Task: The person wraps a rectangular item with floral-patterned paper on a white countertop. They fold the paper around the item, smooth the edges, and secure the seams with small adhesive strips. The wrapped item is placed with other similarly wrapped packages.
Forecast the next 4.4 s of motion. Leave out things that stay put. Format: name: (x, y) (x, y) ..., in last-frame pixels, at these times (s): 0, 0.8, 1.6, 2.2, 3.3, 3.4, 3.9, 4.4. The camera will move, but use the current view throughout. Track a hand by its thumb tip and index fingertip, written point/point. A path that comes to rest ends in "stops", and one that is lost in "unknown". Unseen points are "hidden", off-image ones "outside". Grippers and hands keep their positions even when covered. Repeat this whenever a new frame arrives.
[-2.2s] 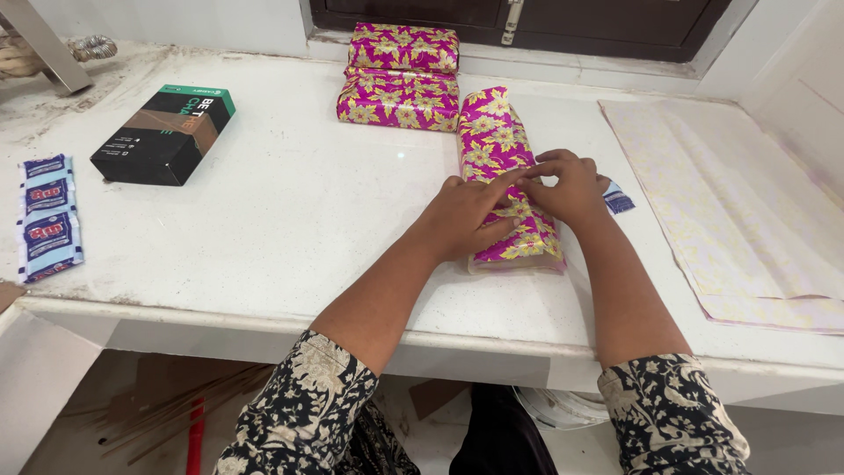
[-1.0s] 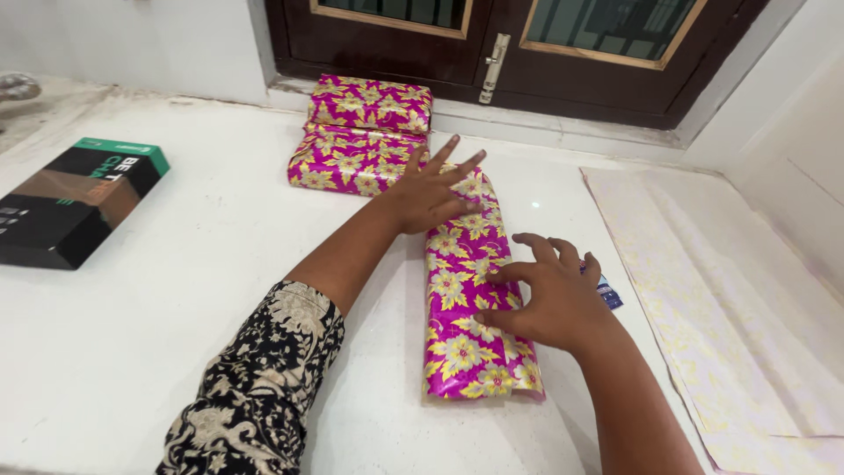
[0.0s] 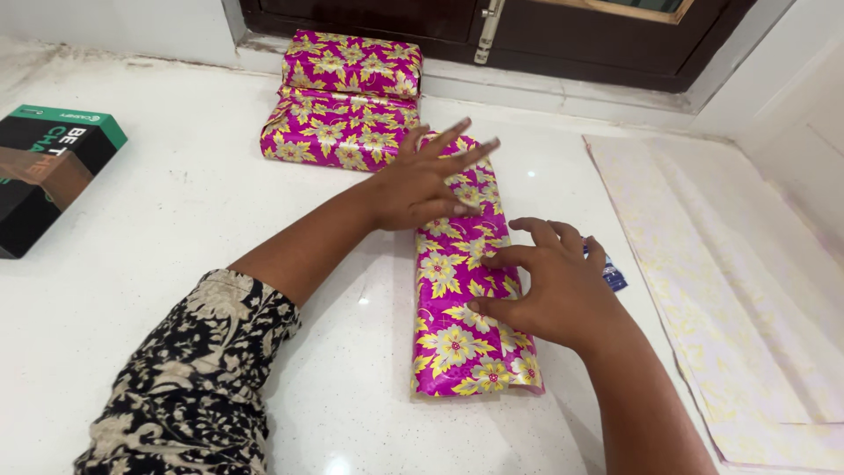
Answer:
left hand: (464, 208)/(467, 216) (467, 185)/(474, 191) (467, 163)/(474, 150) (363, 359)/(419, 294) (400, 382)/(446, 346) (399, 375)/(425, 299) (431, 353)/(462, 286) (450, 358)/(480, 298)
right hand: (477, 316)/(487, 269) (476, 315)/(488, 268) (477, 315)/(490, 267) (478, 316)/(489, 278) (478, 317)/(493, 289) stops

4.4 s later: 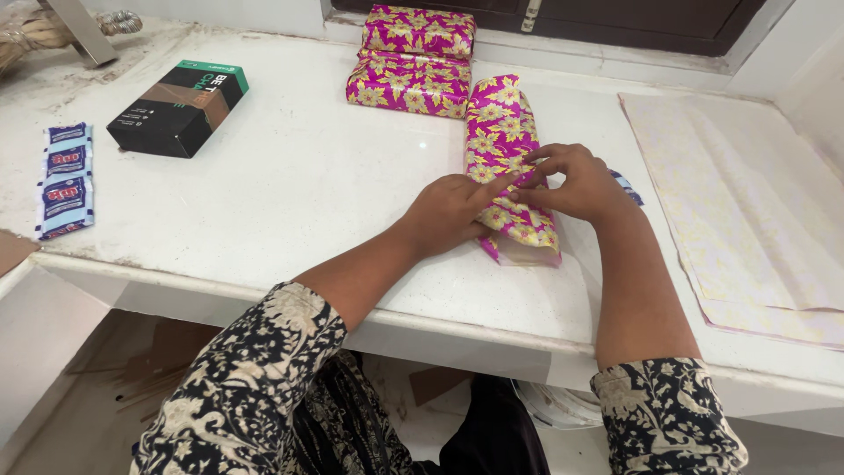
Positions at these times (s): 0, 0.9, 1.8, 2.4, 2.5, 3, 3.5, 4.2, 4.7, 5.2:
left hand: (491, 231)/(514, 173) (479, 224)/(499, 169) (501, 207)/(512, 161) (496, 223)/(518, 157) (500, 220)/(517, 156) (500, 215)/(513, 166) (491, 211)/(492, 197) (488, 221)/(489, 218) (502, 227)/(502, 178) (505, 226)/(503, 174)
right hand: (518, 201)/(527, 187) (518, 201)/(527, 189) (521, 198)/(528, 185) (525, 206)/(532, 194) (525, 206)/(532, 191) (521, 205)/(531, 190) (522, 215)/(532, 191) (522, 214)/(535, 193) (571, 193)/(563, 173) (560, 239)/(558, 203)

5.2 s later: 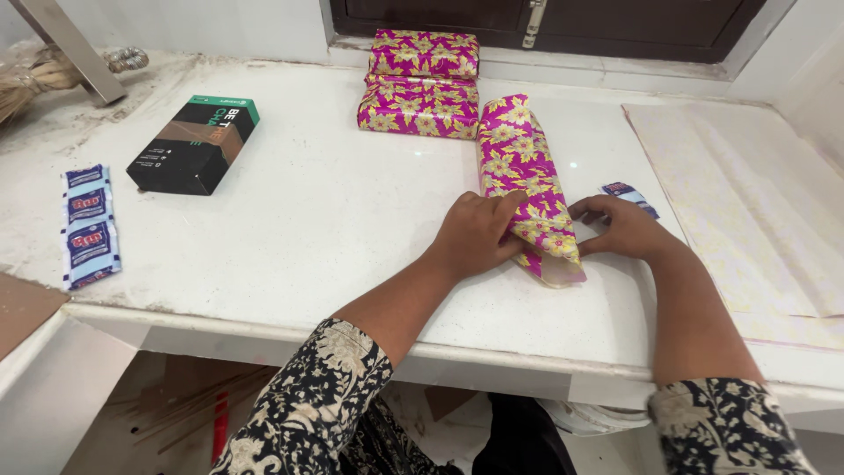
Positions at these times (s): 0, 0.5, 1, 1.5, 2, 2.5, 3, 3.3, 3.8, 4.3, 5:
left hand: (523, 245)/(519, 194) (519, 237)/(521, 193) (519, 235)/(523, 193) (522, 240)/(526, 198) (522, 243)/(524, 198) (518, 239)/(526, 197) (523, 236)/(543, 213) (521, 238)/(543, 216) (517, 243)/(532, 220) (515, 258)/(533, 225) (531, 268)/(537, 225)
right hand: (575, 253)/(570, 217) (573, 244)/(574, 220) (564, 241)/(572, 213) (563, 240)/(548, 224) (548, 241)/(556, 214) (544, 250)/(535, 234) (543, 253)/(531, 238) (541, 254)/(533, 243) stops

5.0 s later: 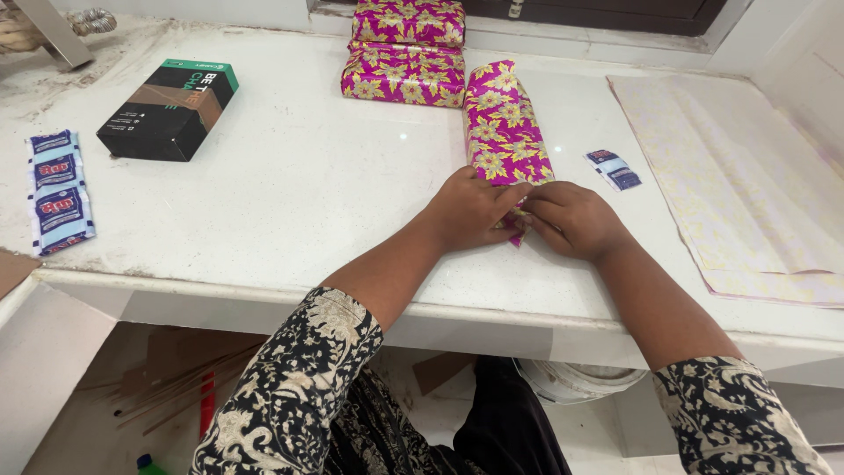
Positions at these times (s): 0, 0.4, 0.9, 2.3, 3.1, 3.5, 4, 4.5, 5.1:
left hand: (519, 231)/(526, 188) (511, 235)/(498, 218) (514, 234)/(502, 229) (515, 246)/(501, 231) (514, 227)/(510, 211) (513, 222)/(519, 179) (501, 199)/(518, 160) (509, 199)/(523, 164) (511, 223)/(530, 148)
right hand: (529, 220)/(526, 208) (526, 243)/(525, 222) (534, 245)/(522, 226) (541, 240)/(531, 224) (524, 218)/(531, 212) (525, 211)/(535, 205) (522, 227)/(535, 187) (534, 208)/(533, 194) (538, 198)/(537, 187)

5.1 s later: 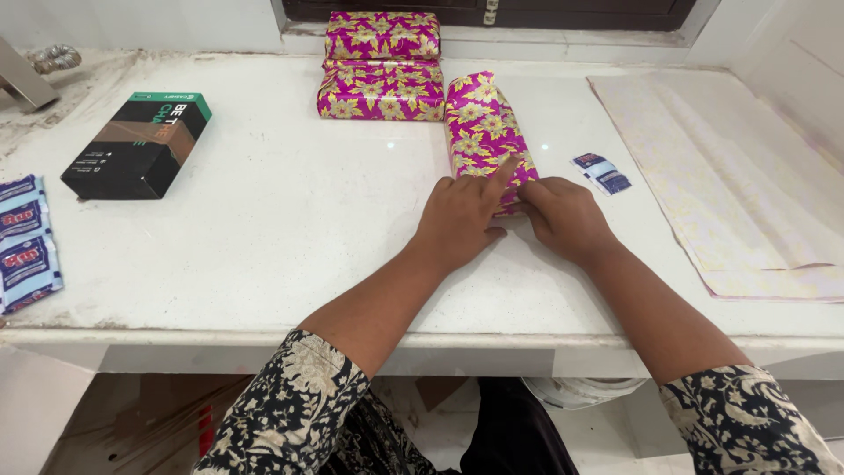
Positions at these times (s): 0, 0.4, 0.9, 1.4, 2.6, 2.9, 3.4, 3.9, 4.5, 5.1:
box in pink floral wrapping paper: (487, 144) (489, 149) (491, 143) (491, 144) (486, 150) (481, 156) (488, 158) (457, 172) (447, 205) (441, 210)
left hand: (501, 234)/(512, 158) (486, 233)/(503, 164) (504, 232)/(502, 171) (507, 196)/(496, 171) (509, 195)/(497, 187) (521, 201)/(509, 186) (532, 220)/(519, 181) (551, 209)/(548, 173) (546, 198)/(541, 149) (543, 188)/(500, 144)
right hand: (526, 207)/(523, 195) (532, 202)/(529, 192) (526, 199)/(527, 186) (525, 195)/(532, 185) (523, 200)/(543, 181) (532, 200)/(545, 179) (551, 203)/(558, 182) (564, 198)/(557, 167) (564, 181)/(553, 178) (542, 216)/(531, 184)

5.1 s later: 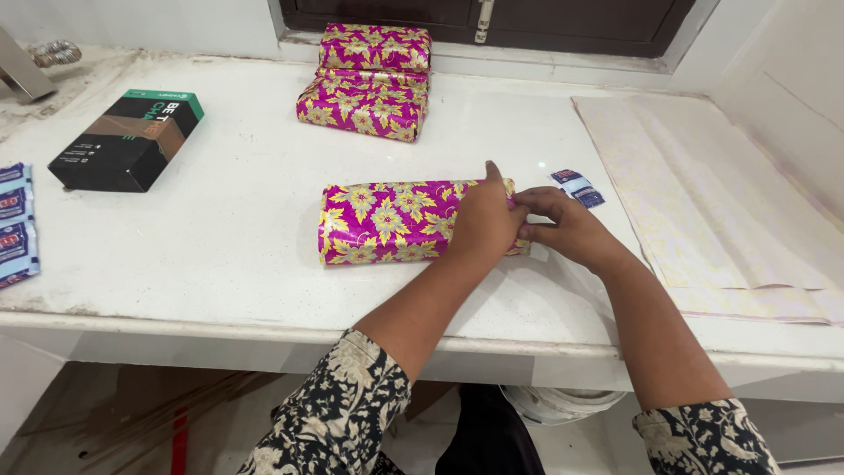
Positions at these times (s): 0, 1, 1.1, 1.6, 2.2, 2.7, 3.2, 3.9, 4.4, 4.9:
box in pink floral wrapping paper: (422, 222) (411, 233) (410, 232) (391, 238) (391, 231) (364, 216) stops
small blue sachet: (578, 187) (578, 187) (578, 187) (578, 187) (578, 187) (578, 187) (578, 187) (566, 149) (557, 140) (521, 151)
left hand: (522, 206)/(483, 161) (504, 210)/(524, 170) (507, 209)/(533, 174) (492, 209)/(498, 208) (489, 196)/(487, 196) (451, 171)/(455, 173) (447, 170)/(451, 174) (449, 171)/(453, 174) (445, 173)/(451, 175) (438, 165)/(451, 148)
right hand: (519, 234)/(511, 201) (512, 220)/(530, 181) (513, 221)/(533, 182) (505, 227)/(531, 188) (503, 203)/(528, 168) (473, 175)/(490, 155) (575, 167)/(597, 161) (595, 138)/(563, 144) (544, 162)/(545, 149) (512, 157)/(509, 155)

